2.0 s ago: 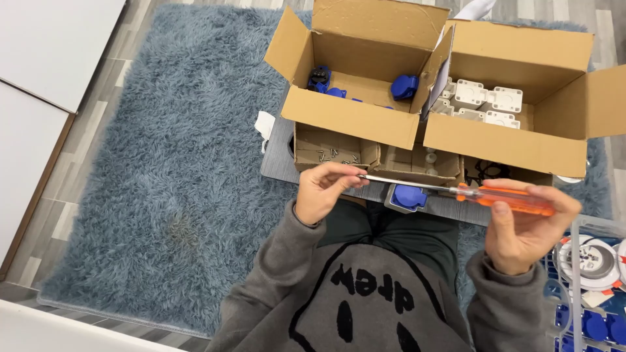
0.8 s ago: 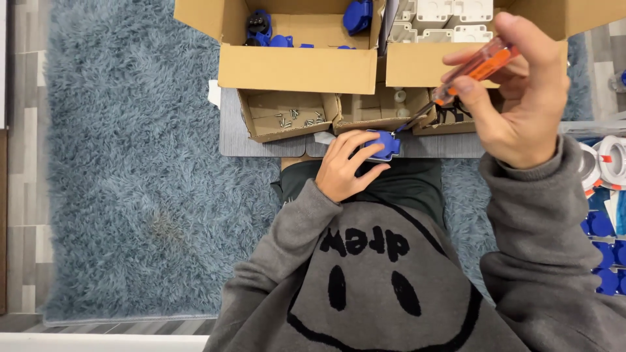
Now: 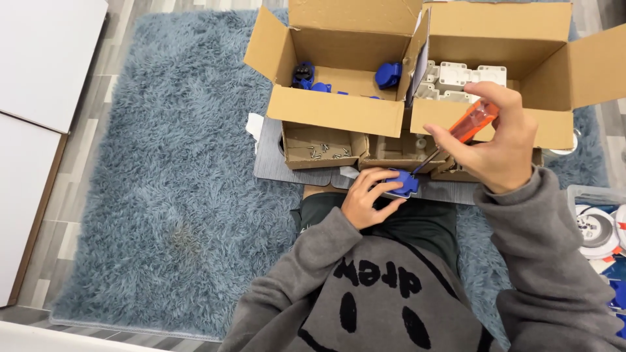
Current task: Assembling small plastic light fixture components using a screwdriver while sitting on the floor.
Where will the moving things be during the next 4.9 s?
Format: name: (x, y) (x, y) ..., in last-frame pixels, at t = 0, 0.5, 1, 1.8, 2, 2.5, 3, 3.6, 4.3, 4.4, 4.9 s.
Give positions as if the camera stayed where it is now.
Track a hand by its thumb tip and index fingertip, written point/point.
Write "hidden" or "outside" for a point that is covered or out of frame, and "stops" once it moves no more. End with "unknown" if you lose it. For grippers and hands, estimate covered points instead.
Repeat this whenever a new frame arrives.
orange-handled screwdriver: (452, 140) (445, 146) stops
right hand: (435, 123)/(475, 86) (468, 161)/(460, 100) (432, 133)/(464, 96) (434, 148)/(452, 102) (425, 136)/(465, 100) (462, 166)/(451, 113) (422, 137)/(464, 102) (443, 155)/(452, 108) (469, 161)/(451, 113) (461, 159)/(452, 115) (433, 149)/(452, 112)

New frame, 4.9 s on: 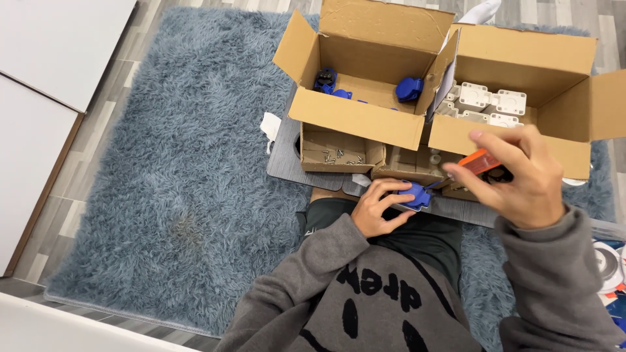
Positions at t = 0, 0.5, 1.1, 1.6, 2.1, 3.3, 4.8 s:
orange-handled screwdriver: (463, 167) (468, 167) (469, 168) (473, 167) (468, 174) (465, 165) (388, 153)
right hand: (452, 166)/(476, 132) (460, 171)/(480, 136) (472, 185)/(485, 125) (455, 156)/(501, 127) (494, 188)/(477, 133) (456, 164)/(483, 126) (390, 159)/(413, 148)

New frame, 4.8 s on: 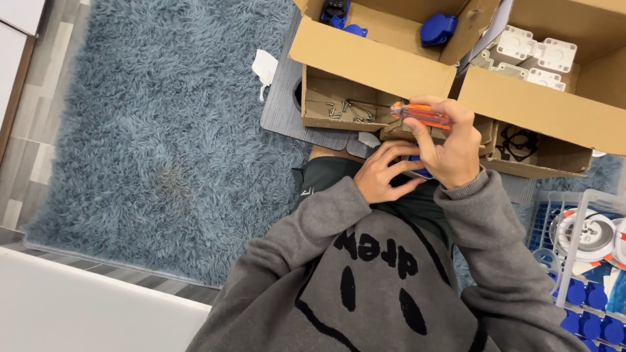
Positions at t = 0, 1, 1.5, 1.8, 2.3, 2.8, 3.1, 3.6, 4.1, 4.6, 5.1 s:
orange-handled screwdriver: (403, 110) (456, 129) (465, 140) (464, 141) (473, 141) (478, 143) (480, 148) (493, 149) (539, 169) (542, 173) (520, 165)
grey socket housing with blue cap: (419, 167) (431, 164) (432, 168) (432, 168) (432, 168) (432, 168) (432, 168) (432, 168) (432, 168) (429, 166) (425, 162)
small metal screw: hidden (366, 99) (363, 103) (364, 105) (373, 104) (375, 108) (375, 112) (380, 127) (416, 177) (449, 180) (447, 173)
left hand: (423, 176)/(427, 162) (417, 171)/(419, 155) (360, 110)/(363, 95) (356, 109)/(359, 100) (353, 103)/(361, 95) (365, 110)/(364, 103) (368, 115)/(367, 107) (375, 130)/(374, 128) (416, 181)/(414, 172) (416, 184)/(427, 156) (418, 177)/(423, 153)
right hand: (404, 118)/(435, 107) (471, 138)/(514, 141) (486, 149)/(526, 151) (484, 151)/(524, 155) (495, 149)/(537, 153) (503, 153)/(545, 159) (505, 156)/(548, 161) (518, 157)/(570, 153) (571, 164)/outside (560, 169)/outside (528, 165)/(613, 142)

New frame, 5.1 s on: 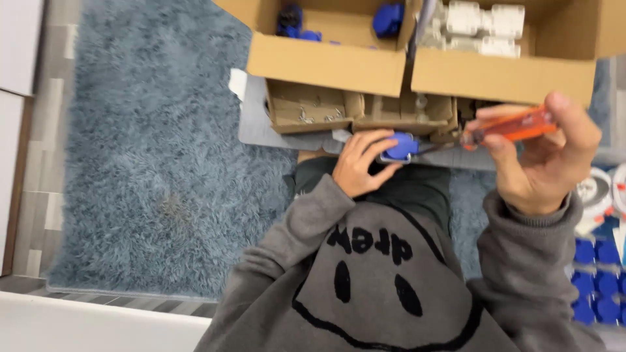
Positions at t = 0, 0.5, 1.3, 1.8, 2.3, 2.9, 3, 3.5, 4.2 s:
orange-handled screwdriver: (475, 138) (465, 142) (464, 135) (460, 138) (461, 143) (462, 136) (464, 138) (458, 152) (460, 141)
right hand: (486, 136)/(552, 102) (480, 152)/(525, 106) (451, 135)/(505, 81) (469, 152)/(496, 94) (453, 140)/(492, 90) (461, 145)/(492, 92) (450, 137)/(495, 90) (495, 165)/(473, 117) (440, 136)/(473, 100)

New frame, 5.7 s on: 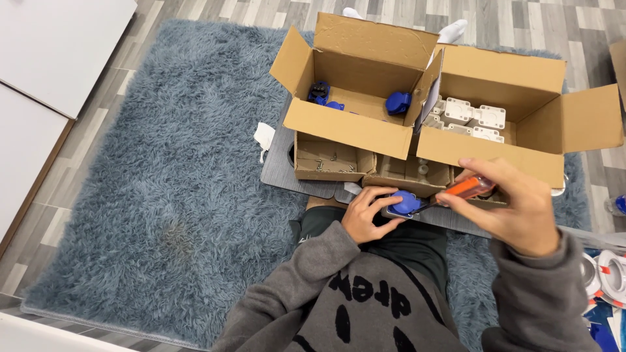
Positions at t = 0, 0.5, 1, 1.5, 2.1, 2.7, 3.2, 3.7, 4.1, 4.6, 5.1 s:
orange-handled screwdriver: (450, 196) (449, 204) (453, 193) (449, 196) (438, 176) (381, 162) (452, 191) (461, 217) (462, 220) (463, 221) (467, 221)
small metal screw: hidden hidden hidden hidden hidden hidden (369, 155) (360, 191) (364, 197) (363, 197) (370, 200)
left hand: (400, 219)/(399, 197) (400, 219)/(399, 199) (400, 219)/(400, 200) (402, 219)/(401, 200) (401, 217)/(401, 199) (404, 218)/(402, 200) (385, 212)/(378, 188) (355, 196)/(360, 183) (358, 203)/(361, 195) (355, 201)/(355, 193) (363, 204)/(366, 197)
right hand: (446, 200)/(465, 162) (474, 219)/(453, 179) (442, 188)/(475, 155) (450, 207)/(480, 162) (466, 175)/(506, 165) (381, 167)/(408, 158) (468, 199)/(504, 206) (489, 226)/(520, 224) (489, 228)/(519, 224) (491, 230)/(524, 227) (493, 230)/(527, 226)

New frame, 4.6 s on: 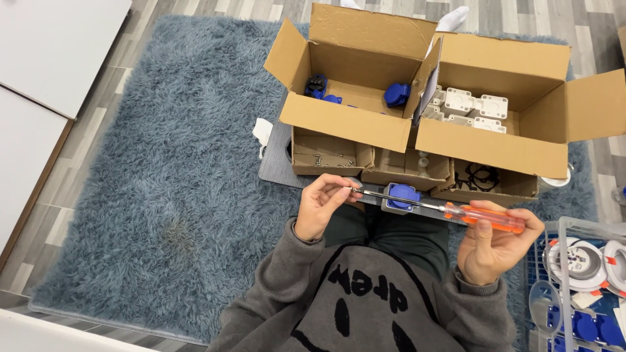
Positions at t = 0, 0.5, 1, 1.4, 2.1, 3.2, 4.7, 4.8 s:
orange-handled screwdriver: (456, 211) (460, 211) (400, 217) (372, 201) (379, 170) (394, 175) (394, 184) (394, 185)
left hand: (346, 193)/(346, 186) (355, 196)/(358, 189) (399, 235)/(403, 203) (380, 214)/(379, 173) (390, 186)/(380, 144) (414, 182)/(422, 157) (402, 172)/(421, 154) (393, 167)/(419, 158)
right hand: (484, 219)/(517, 216) (486, 219)/(520, 214) (392, 225)/(420, 195) (400, 211)/(413, 195) (389, 210)/(414, 193) (386, 211)/(408, 195) stops

